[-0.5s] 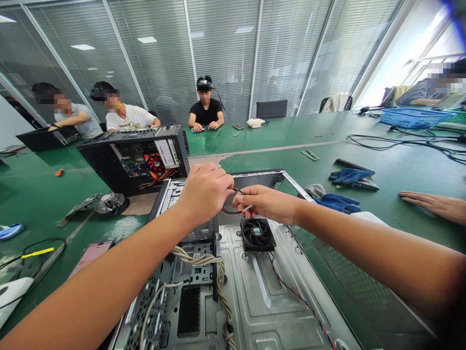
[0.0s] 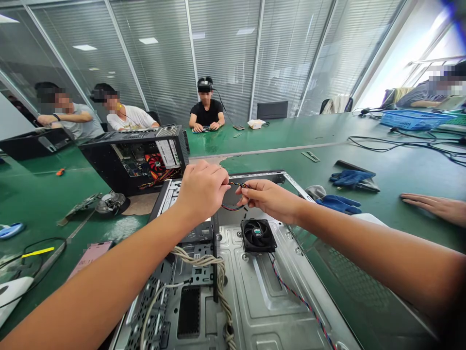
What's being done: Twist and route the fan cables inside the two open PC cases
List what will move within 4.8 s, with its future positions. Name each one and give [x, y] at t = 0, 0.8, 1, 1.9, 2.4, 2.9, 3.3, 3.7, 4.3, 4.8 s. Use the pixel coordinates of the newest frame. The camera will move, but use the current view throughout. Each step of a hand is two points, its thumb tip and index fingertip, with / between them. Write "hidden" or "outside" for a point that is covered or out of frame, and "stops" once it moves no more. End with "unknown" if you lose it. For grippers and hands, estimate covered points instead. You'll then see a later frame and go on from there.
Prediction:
left hand: [227, 186]/[223, 186] [225, 185]/[221, 187] [225, 185]/[221, 186] [232, 194]/[228, 197] [220, 181]/[216, 183] [227, 181]/[222, 182] [228, 183]/[223, 185] [232, 189]/[224, 190] [235, 196]/[228, 197] [234, 198]/[227, 200]
right hand: [239, 191]/[238, 194] [243, 182]/[245, 189] [244, 183]/[247, 189] [244, 181]/[245, 184] [244, 184]/[249, 189] [244, 183]/[251, 189] [245, 179]/[243, 188] [243, 189]/[238, 189] [236, 195]/[243, 207] [236, 199]/[239, 211]

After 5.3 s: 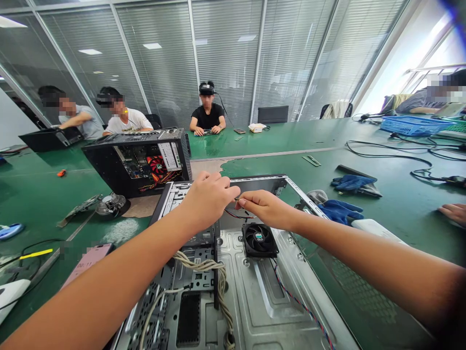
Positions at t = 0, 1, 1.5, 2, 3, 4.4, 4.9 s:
left hand: [229, 195]/[228, 199] [232, 203]/[226, 206] [231, 204]/[226, 208] [236, 206]/[229, 203] [231, 198]/[226, 203] [236, 199]/[230, 202] [232, 199]/[229, 203]

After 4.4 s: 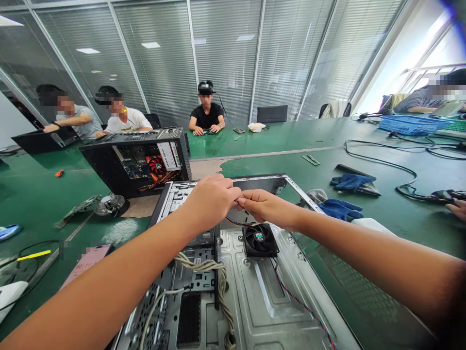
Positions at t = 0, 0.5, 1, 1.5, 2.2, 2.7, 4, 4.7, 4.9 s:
right hand: [236, 200]/[239, 210] [236, 201]/[239, 213] [237, 202]/[240, 214] [236, 201]/[242, 212] [238, 197]/[250, 211] [238, 197]/[246, 208] [236, 200]/[244, 213] stops

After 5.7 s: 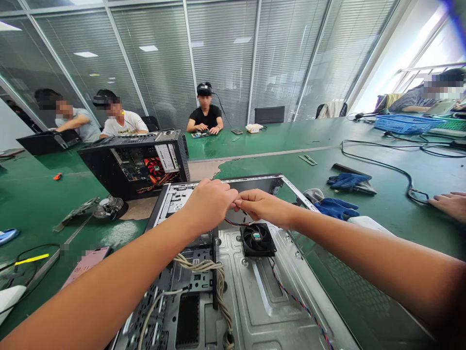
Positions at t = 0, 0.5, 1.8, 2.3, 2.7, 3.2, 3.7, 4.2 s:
right hand: [234, 202]/[237, 212] [232, 204]/[237, 214] [235, 202]/[244, 208] [236, 203]/[246, 208] [236, 202]/[241, 210] stops

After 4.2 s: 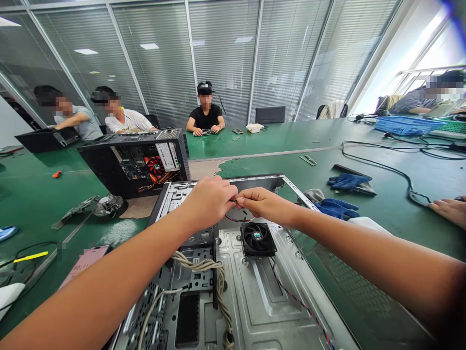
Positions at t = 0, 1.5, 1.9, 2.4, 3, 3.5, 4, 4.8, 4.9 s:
right hand: [236, 201]/[239, 211] [237, 202]/[241, 207] [238, 200]/[240, 207] [236, 202]/[239, 209] [237, 202]/[240, 209] [237, 202]/[242, 209] [238, 202]/[244, 204] stops

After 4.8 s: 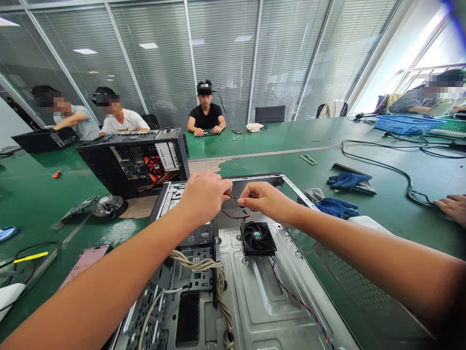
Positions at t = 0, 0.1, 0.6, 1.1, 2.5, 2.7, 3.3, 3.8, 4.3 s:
right hand: [237, 202]/[244, 203] [237, 202]/[244, 203] [238, 207]/[243, 196] [238, 199]/[239, 206] [237, 201]/[239, 210] [238, 202]/[241, 207] [238, 203]/[239, 210] [239, 205]/[240, 207] [240, 193]/[243, 192]

